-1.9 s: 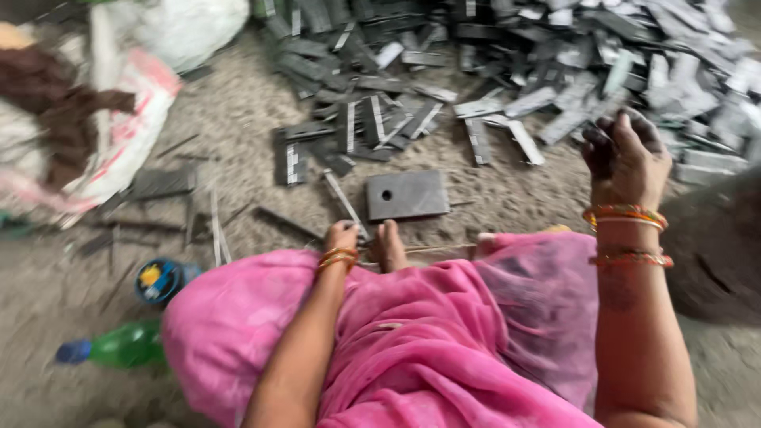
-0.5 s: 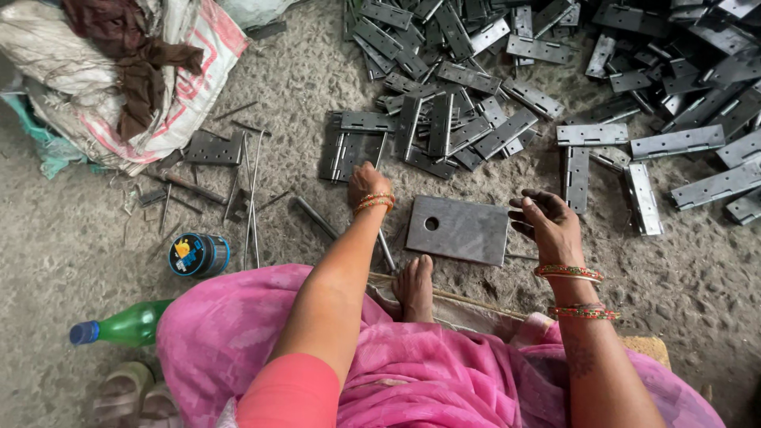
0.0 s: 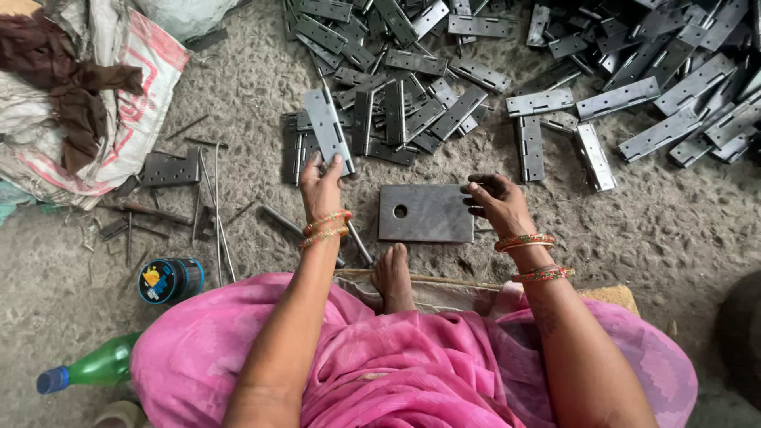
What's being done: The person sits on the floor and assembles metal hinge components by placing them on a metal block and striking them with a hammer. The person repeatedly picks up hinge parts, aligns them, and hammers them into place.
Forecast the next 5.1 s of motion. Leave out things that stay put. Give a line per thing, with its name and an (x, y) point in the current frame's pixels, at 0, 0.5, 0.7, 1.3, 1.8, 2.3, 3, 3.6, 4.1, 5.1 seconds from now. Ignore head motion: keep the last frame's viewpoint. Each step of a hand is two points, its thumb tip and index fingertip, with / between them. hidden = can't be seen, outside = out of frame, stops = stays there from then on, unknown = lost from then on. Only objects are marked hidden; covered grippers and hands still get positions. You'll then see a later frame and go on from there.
bolt-shaped steel hammer: (358, 241) (358, 241) (358, 241) (358, 241) (358, 241) (358, 241) (338, 224) (341, 223) (355, 184) (674, 159)
steel butt hinge: (328, 128) (402, 190) (402, 188) (421, 199) (459, 185) (462, 188) (492, 207) (488, 208) (487, 206) hidden
left hand: (340, 156)/(339, 152) (392, 212)/(387, 204) (401, 200)/(396, 199) (418, 218)/(407, 210) (451, 217)/(444, 202) (459, 217)/(447, 201) (371, 226)/(352, 222) (367, 235)/(349, 225) (370, 196)/(370, 204) (532, 168)/(551, 142)
right hand: (474, 185)/(472, 179) (460, 194)/(459, 190) (452, 202)/(450, 198) (447, 205)/(447, 203) (456, 183)/(442, 191) (471, 180)/(451, 191) (478, 202)/(508, 194) (473, 205)/(501, 189) (477, 206)/(497, 188) (473, 210)/(486, 213)

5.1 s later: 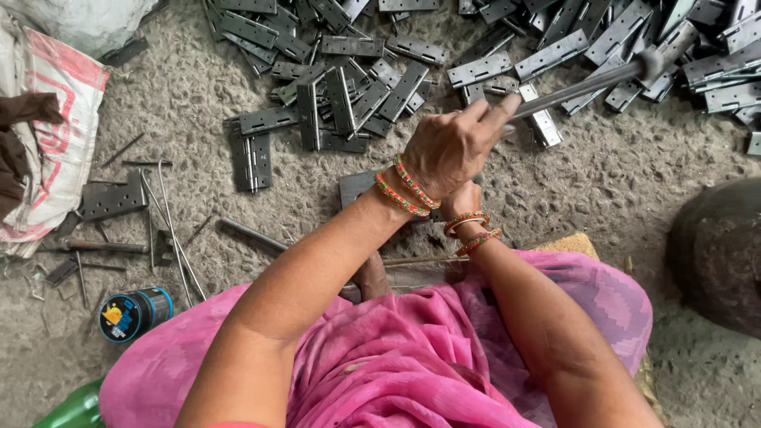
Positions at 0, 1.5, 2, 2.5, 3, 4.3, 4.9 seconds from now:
bolt-shaped steel hammer: (571, 92) (302, 234) (357, 188) (374, 213) (374, 216) hidden (345, 124)
steel butt hinge: hidden (400, 190) (405, 183) (428, 185) (428, 181) (410, 174) (407, 176)
left hand: (479, 133)/(492, 104) (346, 205)/(346, 201) (353, 205)/(345, 216) (360, 220)/(351, 220) (368, 224)/(357, 228) (59, 234)/(49, 163) (339, 163)/(345, 157)
right hand: (436, 186)/(449, 186) (415, 196)/(420, 183) (419, 202)/(431, 175) (440, 193)/(459, 181) (439, 193)/(456, 183) (410, 171)/(412, 163) (405, 169)/(404, 158)

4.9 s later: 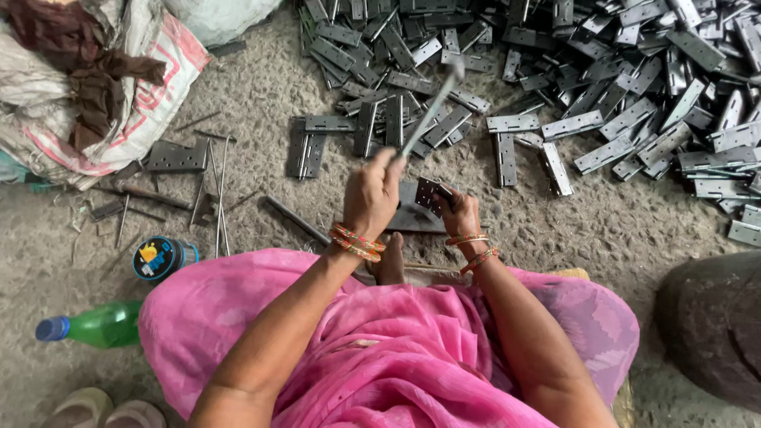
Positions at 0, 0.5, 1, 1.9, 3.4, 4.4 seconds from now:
bolt-shaped steel hammer: (426, 119) (428, 196) (342, 182) (316, 210) stops
steel butt hinge: (435, 199) (433, 202) (469, 194) (489, 205) stops
steel butt hinge: (395, 121) (395, 121) (395, 121) (395, 121) (403, 184) (466, 187)
left hand: (399, 159)/(402, 158) (421, 215)/(414, 209) (341, 199)/(344, 205) (361, 181)/(348, 176) (398, 204)/(390, 192) (457, 206)/(456, 203)
right hand: (435, 193)/(435, 184) (438, 200)/(438, 191) (481, 183)/(486, 178) (520, 194)/(515, 185) (453, 200)/(450, 197) (470, 181)/(455, 189)

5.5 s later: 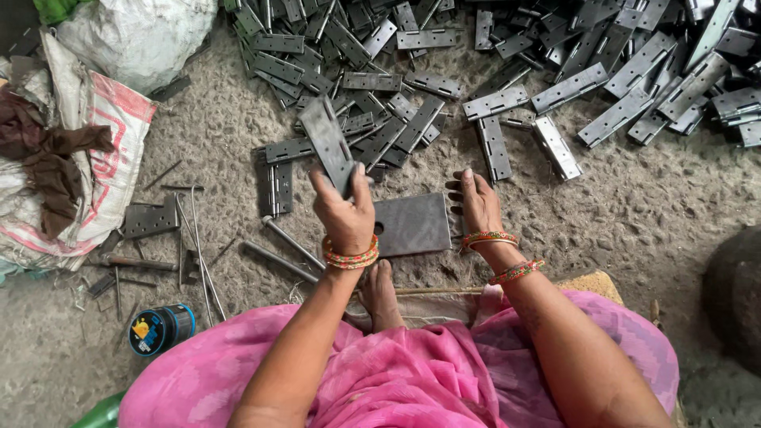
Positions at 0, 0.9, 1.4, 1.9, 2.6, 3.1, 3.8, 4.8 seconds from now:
bolt-shaped steel hammer: (295, 245) (295, 245) (295, 245) (287, 242) (250, 170) (359, 216) (332, 207) (328, 228)
steel butt hinge: (327, 143) (410, 208) (471, 185) (416, 168) (406, 188) (409, 200) (408, 196) (407, 214)
left hand: (361, 179)/(349, 175) (411, 230)/(399, 225) (366, 219)/(358, 217) (330, 247)/(314, 248) (299, 193)/(304, 189) (370, 226)/(370, 227) (353, 223)/(350, 214) (359, 225)/(355, 218)
right hand: (467, 171)/(455, 178) (432, 210)/(432, 212) (459, 190)/(475, 176) (423, 183)/(417, 155) (412, 185)/(405, 171) (418, 194)/(414, 185) (420, 207)/(415, 180) (423, 219)/(430, 213)

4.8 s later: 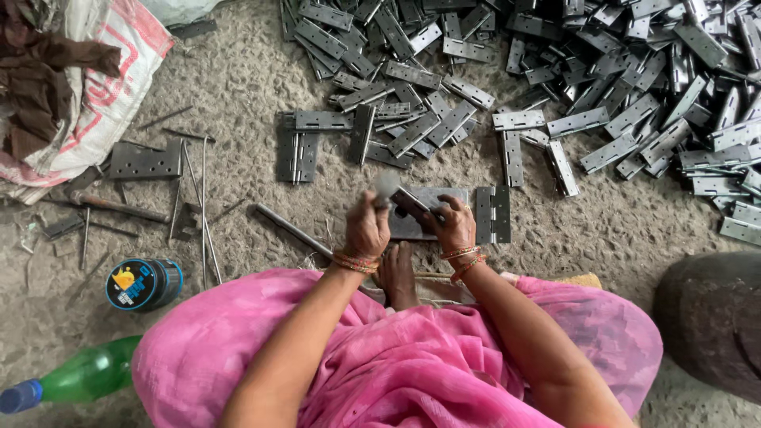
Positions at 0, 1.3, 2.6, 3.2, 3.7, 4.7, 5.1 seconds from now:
bolt-shaped steel hammer: (383, 196) (429, 218) (389, 216) (329, 54) (426, 182) (452, 67) (424, 185)
steel butt hinge: (415, 207) (455, 219) (445, 195) (442, 188) (444, 186) (440, 190) (442, 193)
left hand: (387, 205)/(382, 197) (401, 233)/(391, 229) (382, 228)/(368, 233) (365, 162)/(374, 131) (412, 196)/(406, 193) (415, 166)/(405, 137) (404, 208)/(400, 203)
right hand: (428, 214)/(435, 209) (453, 226)/(473, 221) (443, 178)/(449, 177) (431, 177)/(437, 166) (433, 179)/(440, 172) (432, 182)/(440, 173) (428, 184)/(432, 173)

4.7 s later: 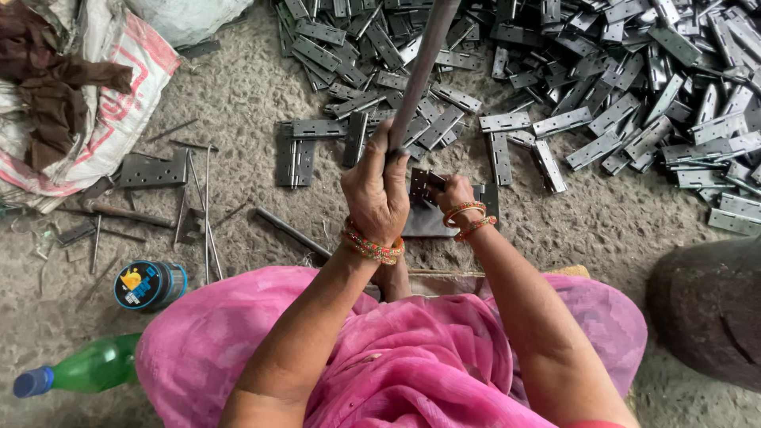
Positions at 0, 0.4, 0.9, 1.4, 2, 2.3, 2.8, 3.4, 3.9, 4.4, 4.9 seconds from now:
bolt-shaped steel hammer: (422, 65) (417, 185) (293, 220) (298, 215) (310, 215) stops
steel butt hinge: (429, 188) (433, 190) (492, 207) (481, 203) stops
steel butt hinge: (354, 139) (354, 139) (354, 139) (354, 139) (354, 136) (355, 136) (343, 165) (387, 193) (365, 145) (391, 168) (426, 185)
left hand: (399, 161)/(388, 134) (398, 209)/(394, 205) (299, 216)/(306, 224) (318, 228)/(305, 230) (353, 161)/(335, 151) (359, 162)/(335, 144) (346, 172)/(340, 173) (375, 214)/(366, 206) (369, 182)/(362, 182) (383, 196)/(371, 196) (416, 211)/(405, 202)
right hand: (425, 185)/(433, 176) (420, 186)/(424, 176) (488, 194)/(501, 185) (508, 185)/(519, 173) (481, 182)/(474, 175) (468, 187)/(463, 183) (447, 201)/(446, 195) (446, 202)/(443, 198) (445, 203)/(442, 198) (440, 207)/(439, 202) (429, 193)/(425, 194)

